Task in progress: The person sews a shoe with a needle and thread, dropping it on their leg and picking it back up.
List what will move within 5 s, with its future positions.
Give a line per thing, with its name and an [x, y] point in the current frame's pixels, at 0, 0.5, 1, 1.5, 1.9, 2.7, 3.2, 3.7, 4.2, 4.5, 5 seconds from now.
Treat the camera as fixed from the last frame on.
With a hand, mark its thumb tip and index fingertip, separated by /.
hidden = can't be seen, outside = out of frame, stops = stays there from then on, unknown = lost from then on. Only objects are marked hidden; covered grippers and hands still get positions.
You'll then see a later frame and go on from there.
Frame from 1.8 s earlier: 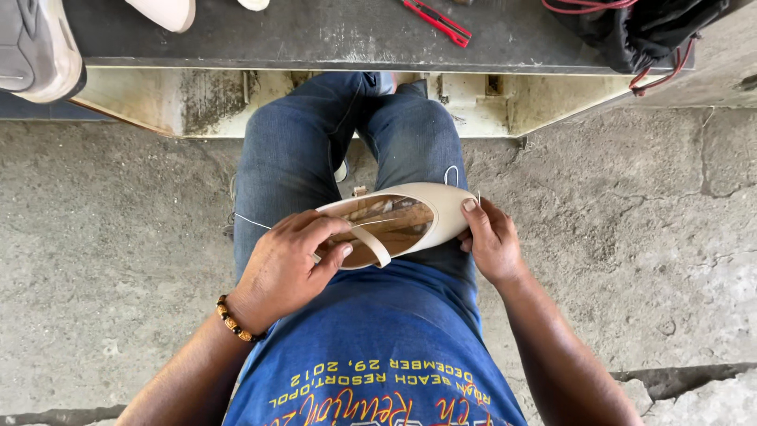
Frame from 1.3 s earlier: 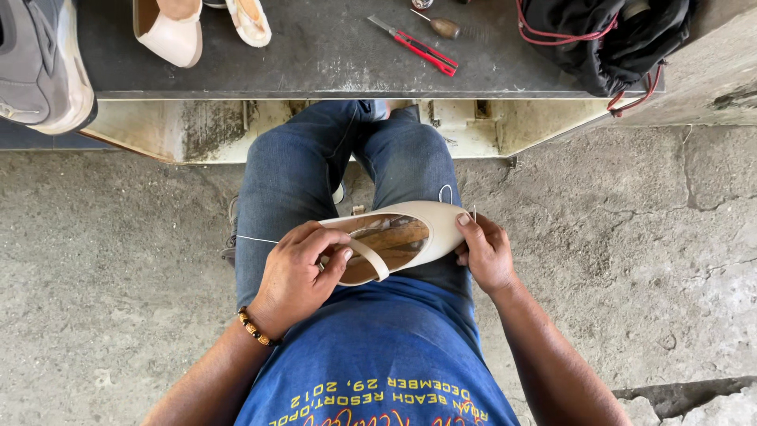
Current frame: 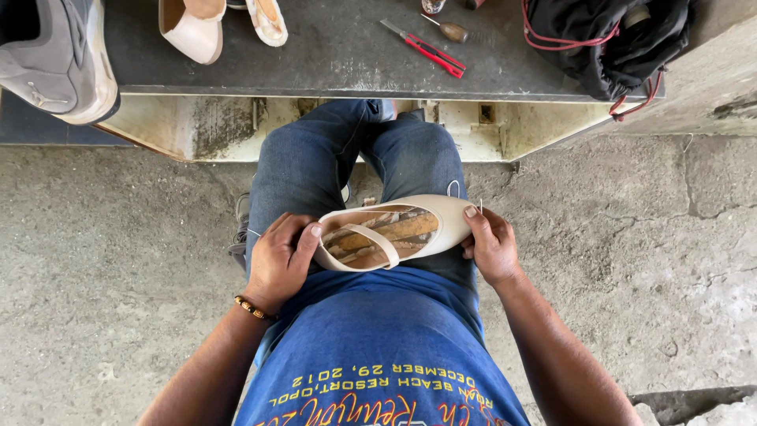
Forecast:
cream flat shoe with strap: [396, 233] [400, 238] [396, 233] [397, 235] [396, 234] [399, 234] [410, 225] [399, 202] [407, 194] [415, 184] [387, 209]
wooden-handled sewing awl: [480, 215] [485, 215] [486, 215] [487, 216] [488, 215] [489, 216] [504, 216] [459, 210] [489, 209] [488, 208] [490, 222]
white sewing thread: [255, 233] [258, 237] [253, 234] [258, 236] [258, 236] [260, 238] [276, 222] [297, 211] [441, 197] [456, 187] [450, 203]
left hand: [318, 226]/[317, 228] [336, 252]/[327, 234] [323, 233]/[322, 227] [357, 286]/[338, 219] [353, 277]/[342, 224] [353, 275]/[344, 228] [382, 276]/[383, 226] [430, 245]/[433, 169] [430, 214]/[419, 163] [424, 202]/[424, 152] [413, 165]/[418, 154]
right hand: [468, 209]/[463, 230] [471, 210]/[466, 231] [473, 209]/[467, 230] [474, 208]/[468, 228] [475, 209]/[468, 228] [475, 210]/[468, 229] [484, 209]/[475, 224] [448, 212]/[449, 216] [474, 195]/[470, 191] [483, 197]/[466, 187] [468, 221]/[470, 220]

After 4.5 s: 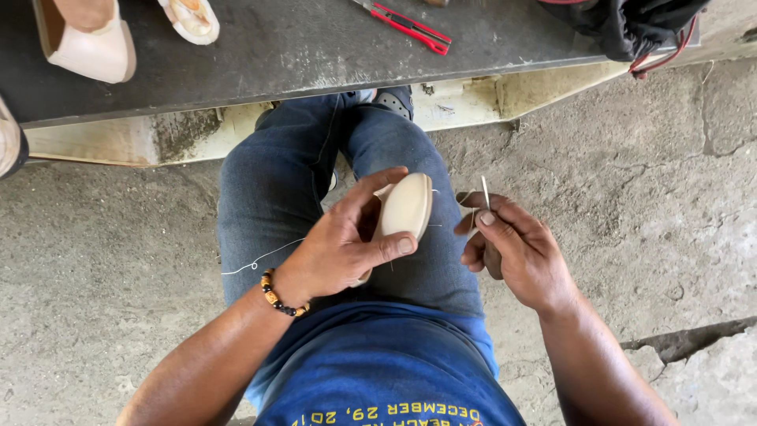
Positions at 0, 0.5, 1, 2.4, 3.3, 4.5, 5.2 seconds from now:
cream flat shoe with strap: [400, 219] [371, 246] [370, 268] [367, 258] [365, 257] [369, 257] [372, 260]
wooden-handled sewing awl: [490, 227] [493, 241] [474, 235] [465, 234] [470, 228] [467, 232] [459, 218]
white sewing thread: [450, 204] [444, 220] [440, 187] [431, 191] stops
left hand: [412, 243]/[407, 174] [396, 192]/[401, 169] [396, 220]/[405, 198] [405, 232]/[409, 187] [399, 234]/[402, 187] [402, 233]/[408, 187] [412, 231]/[418, 193]
right hand: [482, 217]/[462, 200] [467, 242]/[469, 238] [454, 246]/[447, 211] [459, 239]/[441, 213] [466, 233]/[451, 210] [461, 236]/[443, 211] [474, 226]/[444, 206]

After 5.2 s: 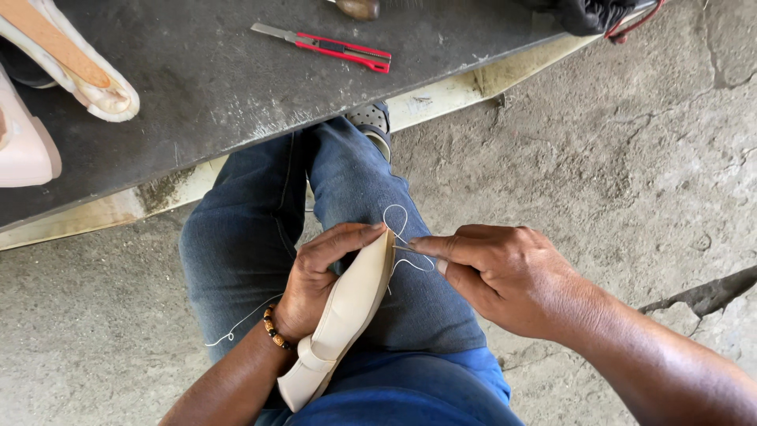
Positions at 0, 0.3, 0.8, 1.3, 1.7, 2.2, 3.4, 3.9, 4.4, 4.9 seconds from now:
cream flat shoe with strap: [343, 317] [343, 314] [355, 309] [356, 310] [356, 311] [348, 310] [367, 314] [403, 333] [398, 339] [396, 333]
wooden-handled sewing awl: [428, 256] [426, 249] [421, 253] [409, 248] [416, 251] [446, 271] [461, 276] [486, 314] [480, 327] [474, 316]
white sewing thread: [397, 231] [398, 227] [403, 229] [403, 227] [402, 226] [417, 231] [439, 234] [407, 256] stops
left hand: [382, 274]/[382, 232] [387, 276]/[384, 230] [393, 274]/[397, 238] [390, 270]/[393, 239] [390, 266]/[395, 236] [314, 283]/[322, 281] [374, 302]/[396, 288] [418, 329]/[434, 331] [408, 342]/[428, 324] [404, 346]/[429, 325]
right hand: [446, 263]/[410, 245] [448, 256]/[408, 240] [445, 259]/[412, 250] [430, 264]/[405, 246] [427, 250]/[407, 249] [457, 280]/[438, 264] [465, 284]/[500, 298] [494, 316]/[547, 322] [485, 330]/[516, 346] [481, 320]/[530, 325]

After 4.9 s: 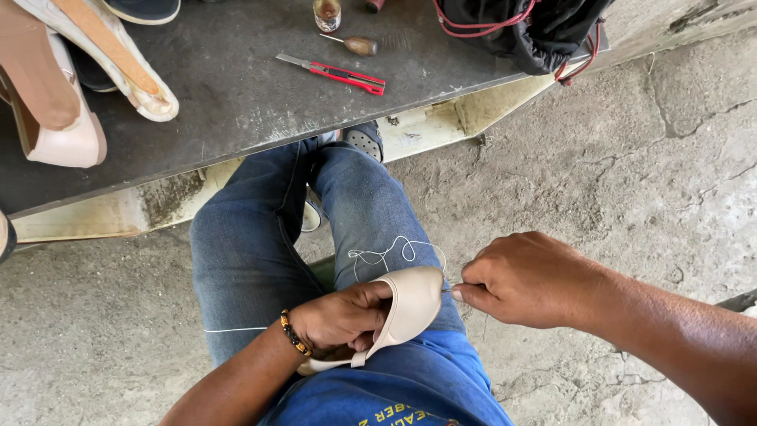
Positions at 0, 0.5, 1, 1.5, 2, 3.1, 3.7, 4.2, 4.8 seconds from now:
cream flat shoe with strap: [386, 317] [358, 297] [348, 282] [343, 276] [347, 271] [350, 280] [349, 277] [341, 274] [344, 282]
wooden-handled sewing awl: [453, 291] [429, 241] [468, 213] [415, 228] [421, 225] [488, 232] [444, 229] [441, 229] [428, 205]
white sewing thread: [397, 248] [419, 239] [422, 218] [398, 217] [404, 236] [439, 208] [402, 199] [388, 197] [401, 212]
left hand: [393, 328]/[415, 311] [361, 270]/[377, 264] [357, 257]/[372, 245] [261, 251]/[255, 212] [357, 277]/[347, 223] [342, 273]/[345, 278] [335, 272]/[328, 218] [341, 269]/[348, 249] [344, 281]/[340, 285]
right hand: [459, 293]/[501, 298] [412, 238]/[452, 249] [447, 221]/[451, 231] [392, 235]/[399, 239] [426, 233]/[417, 230] [492, 233]/[487, 199] [442, 239]/[426, 210] [423, 230]/[410, 231] [428, 213]/[414, 198]

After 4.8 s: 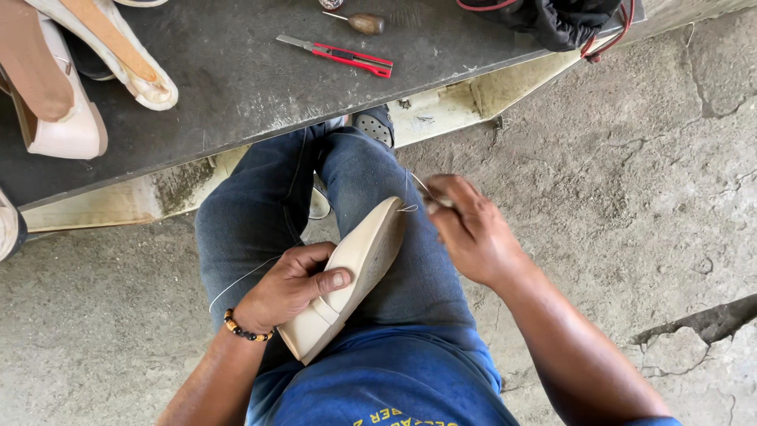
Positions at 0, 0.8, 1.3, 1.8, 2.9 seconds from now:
wooden-handled sewing awl: [434, 198] [445, 230] [444, 229] [431, 228] [438, 228]
right hand: [433, 206]/[419, 190] [439, 227]/[428, 217] [436, 229]/[428, 223] [428, 232]/[416, 229] [435, 233]/[423, 224]

